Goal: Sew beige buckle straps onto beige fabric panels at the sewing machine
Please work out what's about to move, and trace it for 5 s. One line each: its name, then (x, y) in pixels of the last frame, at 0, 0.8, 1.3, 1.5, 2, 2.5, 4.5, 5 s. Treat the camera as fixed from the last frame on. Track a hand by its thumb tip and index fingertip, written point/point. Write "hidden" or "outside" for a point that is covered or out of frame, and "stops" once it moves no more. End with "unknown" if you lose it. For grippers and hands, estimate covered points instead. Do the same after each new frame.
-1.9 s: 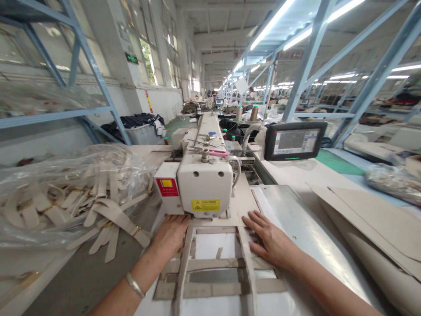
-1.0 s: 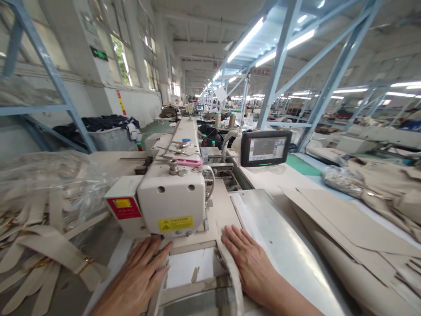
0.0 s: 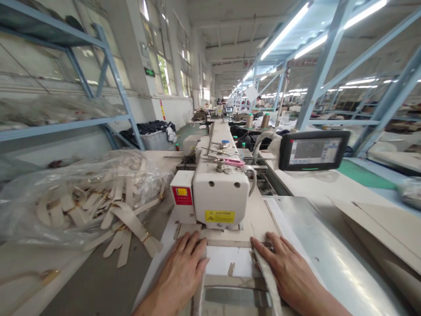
beige fabric panel with handle: (249, 224) (248, 226) (251, 225) (250, 226) (251, 228) (245, 232) (254, 188) (253, 203)
left hand: (201, 259)/(206, 241) (202, 254)/(206, 238) (202, 251)/(210, 234) (204, 247)/(209, 234) (201, 254)/(207, 238) (202, 258)/(200, 237) unknown
right hand: (271, 260)/(252, 239) (276, 264)/(253, 241) (266, 265)/(251, 241) (264, 266)/(251, 240) (269, 274)/(255, 242) (268, 271)/(257, 241) unknown

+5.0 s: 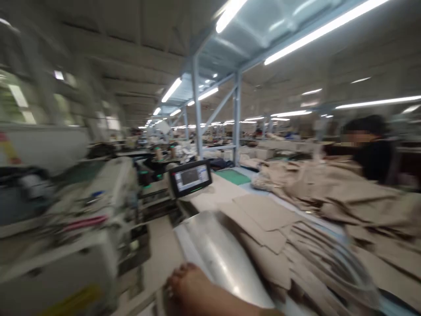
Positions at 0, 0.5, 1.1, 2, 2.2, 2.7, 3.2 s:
beige fabric panel with handle: (151, 248) (138, 284) (146, 275) (142, 280) (140, 280) (136, 285) (136, 285)
right hand: (171, 315)/(167, 294) outside outside outside outside outside outside

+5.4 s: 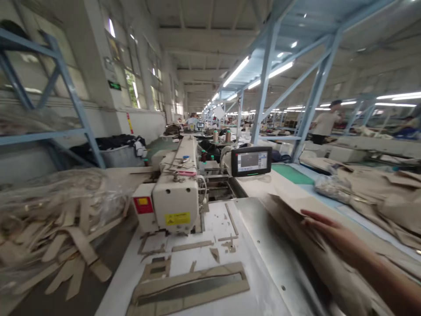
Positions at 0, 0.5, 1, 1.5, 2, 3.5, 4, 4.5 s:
beige fabric panel with handle: (309, 237) (239, 221) (246, 211) (232, 229) (197, 233) (203, 226) (198, 230) (202, 227)
right hand: (307, 219)/(299, 213) (212, 247)/(204, 243) (247, 239)/(239, 242) (205, 257)/(202, 251) (238, 315)/(218, 281) (221, 248)/(219, 237) unknown

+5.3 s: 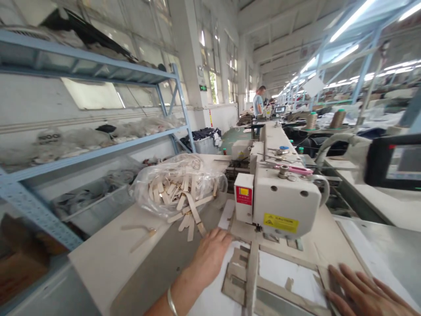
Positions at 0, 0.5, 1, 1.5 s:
beige fabric panel with handle: (301, 237) (300, 236) (313, 243) (308, 240)
beige strap with gold buckle: (194, 211) (197, 220) (307, 301) (297, 280)
left hand: (222, 247)/(234, 241) (199, 228)/(208, 231) outside (302, 301)/(306, 304)

